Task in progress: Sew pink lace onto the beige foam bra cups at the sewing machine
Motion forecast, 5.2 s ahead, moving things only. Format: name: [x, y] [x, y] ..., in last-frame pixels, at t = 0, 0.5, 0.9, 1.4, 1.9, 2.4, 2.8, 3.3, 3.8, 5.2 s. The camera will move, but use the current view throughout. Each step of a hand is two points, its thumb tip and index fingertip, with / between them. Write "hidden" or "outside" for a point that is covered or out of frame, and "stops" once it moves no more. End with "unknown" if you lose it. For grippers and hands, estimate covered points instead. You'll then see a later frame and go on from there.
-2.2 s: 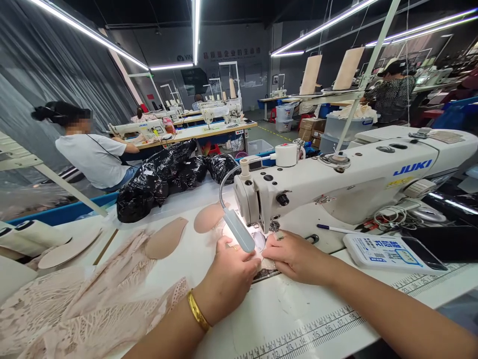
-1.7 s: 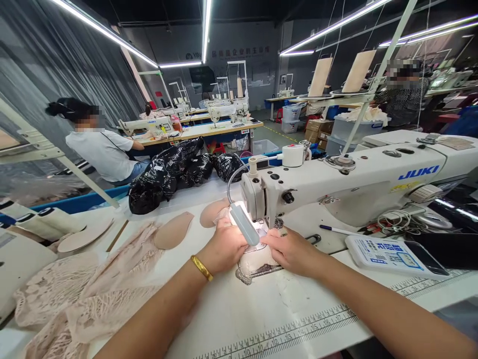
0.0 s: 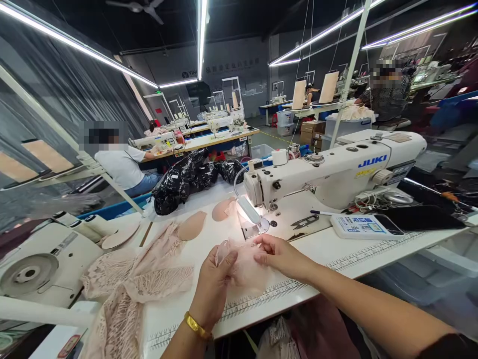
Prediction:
pink lace piece: [246, 267] [253, 278] [254, 274] [257, 267] [248, 273] [243, 247] [243, 239] [252, 233] [250, 233] [255, 232]
beige foam bra cup: [224, 209] [224, 209] [225, 207] [223, 261] [262, 296] [235, 245] [244, 245] [255, 239] [255, 240] [259, 239]
left hand: [237, 248]/[235, 245] [228, 255]/[220, 269] [226, 210]/[223, 212] [228, 244]/[221, 243] [256, 271]/[250, 250] [227, 248]/[227, 247] [247, 253]/[245, 262] [253, 239]/[253, 250] [254, 237]/[259, 243] [254, 231]/[256, 234]
right hand: [252, 252]/[252, 247] [252, 234]/[258, 247] [249, 232]/[254, 237] [263, 221]/[257, 231] [263, 260]/[256, 244] [254, 240]/[247, 235] [259, 243]/[261, 250] [271, 234]/[267, 243] [271, 234]/[268, 240] [273, 231]/[268, 236]

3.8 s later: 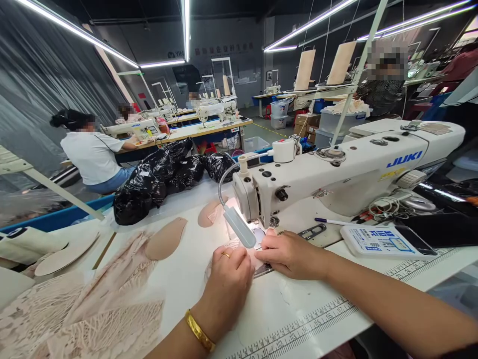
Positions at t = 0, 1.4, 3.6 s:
pink lace piece: [240, 253] [247, 251] [235, 230]
left hand: [247, 261]/[252, 268] [246, 250]/[249, 254] [232, 236]/[237, 249]
right hand: [269, 254]/[265, 261] [270, 248]/[265, 255] [268, 222]/[275, 227]

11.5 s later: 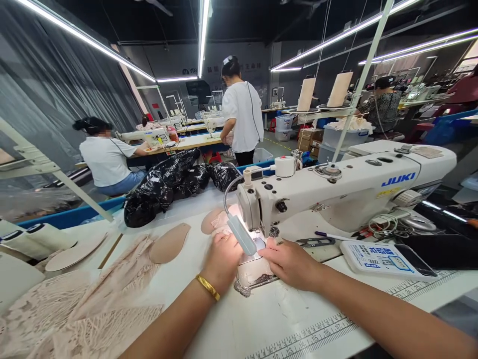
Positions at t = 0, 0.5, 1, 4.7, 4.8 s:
pink lace piece: [230, 229] [219, 299] [250, 344] [259, 280] [258, 276]
beige foam bra cup: [242, 285] [230, 301] [257, 344] [258, 271] [257, 268]
left hand: [236, 248]/[243, 256] [242, 342]/[253, 328] [236, 354]/[240, 296] [234, 279]/[243, 276] [237, 276]/[247, 273]
right hand: [275, 259]/[271, 266] [241, 306]/[244, 271] [270, 292]/[252, 264] [280, 255]/[277, 266] [280, 251]/[271, 256]

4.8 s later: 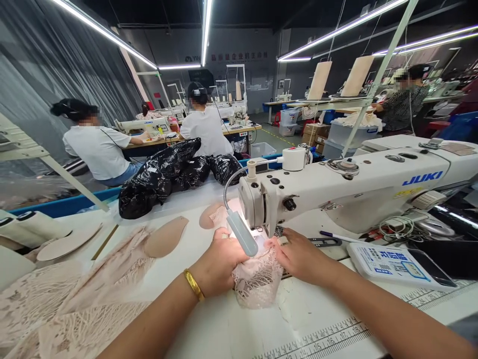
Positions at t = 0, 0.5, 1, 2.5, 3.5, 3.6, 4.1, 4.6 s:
pink lace piece: [258, 275] [255, 276] [253, 256] [246, 247] [246, 248] [245, 248] [246, 248] [245, 254]
left hand: [234, 274]/[246, 272] [236, 275]/[244, 275] [259, 318]/[253, 275] [234, 260]/[241, 267] [233, 264]/[239, 269] [234, 263]/[242, 267] [241, 267]/[249, 267] [252, 278]/[251, 284]
right hand: [281, 250]/[272, 255] [281, 254]/[266, 252] [270, 251]/[271, 259] [270, 248]/[271, 256] [273, 244]/[273, 249] [274, 244]/[272, 248] [273, 249]/[269, 251] [275, 266]/[275, 279]

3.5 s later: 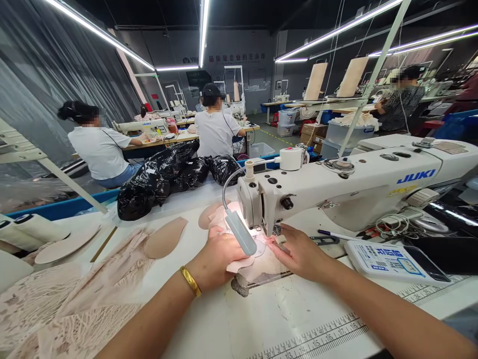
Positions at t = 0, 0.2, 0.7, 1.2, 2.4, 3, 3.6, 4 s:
pink lace piece: [245, 247] [244, 248] [245, 248] [244, 253] [220, 203] [209, 255] [207, 254] [197, 316]
beige foam bra cup: [255, 259] [254, 260] [255, 261] [252, 261] [225, 214] [222, 253] [221, 249] [223, 291]
left hand: [233, 264]/[239, 268] [234, 263]/[241, 267] [241, 266]/[248, 266] [251, 278]/[250, 283] [192, 175]/[197, 179] [251, 259]/[253, 266] [245, 249]/[252, 258] [228, 331]/[226, 346]
right hand: [272, 243]/[272, 248] [273, 243]/[271, 247] [272, 248]/[268, 250] [274, 265]/[274, 278] [269, 252]/[267, 261] [270, 251]/[262, 253] [270, 251]/[264, 255] [249, 294]/[231, 290]

